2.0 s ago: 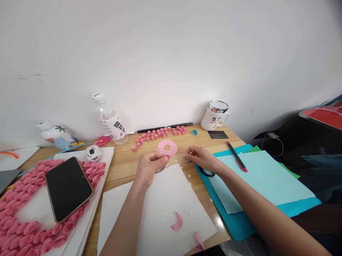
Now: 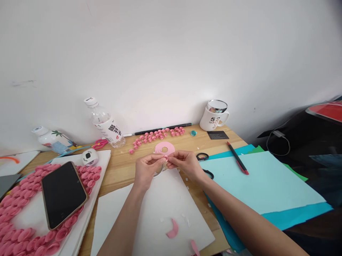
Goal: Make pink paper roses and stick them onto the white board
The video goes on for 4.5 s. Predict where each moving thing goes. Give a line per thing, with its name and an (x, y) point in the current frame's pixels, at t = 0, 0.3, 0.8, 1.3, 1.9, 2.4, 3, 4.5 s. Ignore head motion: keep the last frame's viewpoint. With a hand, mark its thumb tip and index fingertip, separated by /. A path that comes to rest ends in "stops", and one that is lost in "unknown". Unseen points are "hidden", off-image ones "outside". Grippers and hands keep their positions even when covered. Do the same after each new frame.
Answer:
small pink paper rose: (166, 159) (166, 159) (166, 160) (166, 161) (157, 154) (163, 157) (167, 159) (158, 153)
left hand: (167, 159)/(166, 156) (168, 159)/(166, 157) (167, 159)/(166, 157) (166, 160)/(165, 158) (156, 154)/(155, 153) (162, 157)/(163, 157) (167, 161)/(167, 160) (160, 155)/(160, 153)
right hand: (167, 158)/(167, 160) (167, 159)/(167, 161) (167, 159)/(167, 162) (167, 160)/(167, 164) (169, 164)/(168, 164) (170, 159)/(168, 162) (170, 158)/(165, 155) (156, 155)/(157, 153)

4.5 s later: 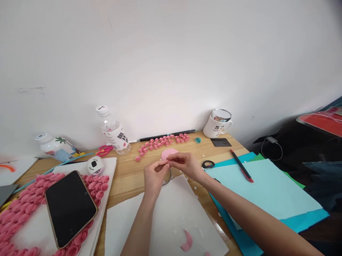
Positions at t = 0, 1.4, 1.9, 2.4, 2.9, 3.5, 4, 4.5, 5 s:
pink paper spiral: (169, 153) (169, 153) (169, 153) (169, 153) (171, 161) (174, 160) (175, 167) (182, 178) (188, 188)
small pink paper rose: (168, 161) (148, 157) (142, 158) (143, 157) (148, 153) stops
left hand: (172, 164)/(171, 162) (146, 160)/(146, 157) (143, 163)/(142, 159) (143, 162)/(141, 159) (152, 167)/(154, 161) (160, 159)/(160, 159) (167, 158)/(169, 165) (175, 161)/(177, 169) (180, 165)/(177, 168)
right hand: (168, 164)/(167, 161) (152, 154)/(152, 156) (151, 152)/(149, 154) (151, 156)/(145, 157) (174, 159)/(177, 154) (181, 153)/(178, 155) (181, 166)/(178, 160) (187, 157)/(180, 153) (181, 163)/(181, 168)

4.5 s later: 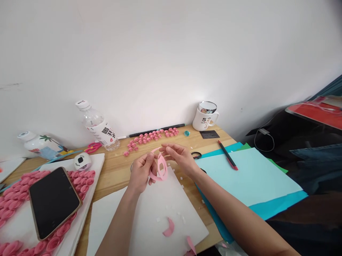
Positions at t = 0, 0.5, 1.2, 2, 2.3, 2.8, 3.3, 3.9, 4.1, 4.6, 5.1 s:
pink paper spiral: (159, 167) (165, 177) stops
left hand: (155, 153)/(159, 161) (161, 156)/(159, 160) stops
right hand: (167, 148)/(162, 146) (162, 154)/(163, 160) (161, 162)/(162, 160) (163, 158)/(161, 152) stops

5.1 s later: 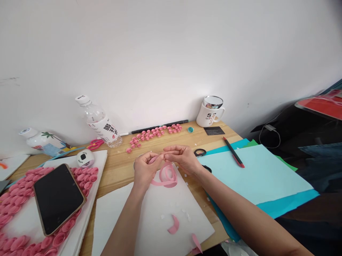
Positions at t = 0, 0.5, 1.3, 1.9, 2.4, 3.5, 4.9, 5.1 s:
pink paper spiral: (167, 175) (167, 175) (167, 175) (167, 175) (168, 178) (169, 186) (170, 169) (170, 169)
left hand: (164, 155)/(161, 161) (164, 155)/(161, 160) (164, 154)/(162, 160) (164, 153)/(161, 159) (166, 155)/(166, 161) (172, 160)/(169, 174) (165, 154)/(167, 166) (166, 155)/(167, 166)
right hand: (166, 157)/(165, 150) (166, 157)/(165, 150) (166, 156)/(164, 149) (166, 156)/(165, 149) (165, 160)/(169, 155) (167, 172)/(168, 160) (171, 148)/(169, 148) (170, 148)/(168, 149)

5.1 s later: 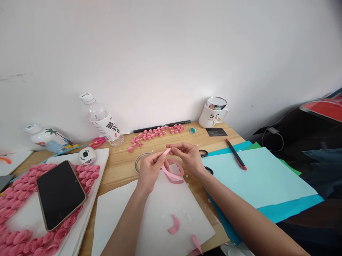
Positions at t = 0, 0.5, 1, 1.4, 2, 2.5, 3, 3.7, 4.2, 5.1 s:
left hand: (168, 154)/(169, 166) (166, 154)/(167, 163) (165, 153)/(167, 161) (164, 153)/(165, 163) (164, 153)/(165, 165) stops

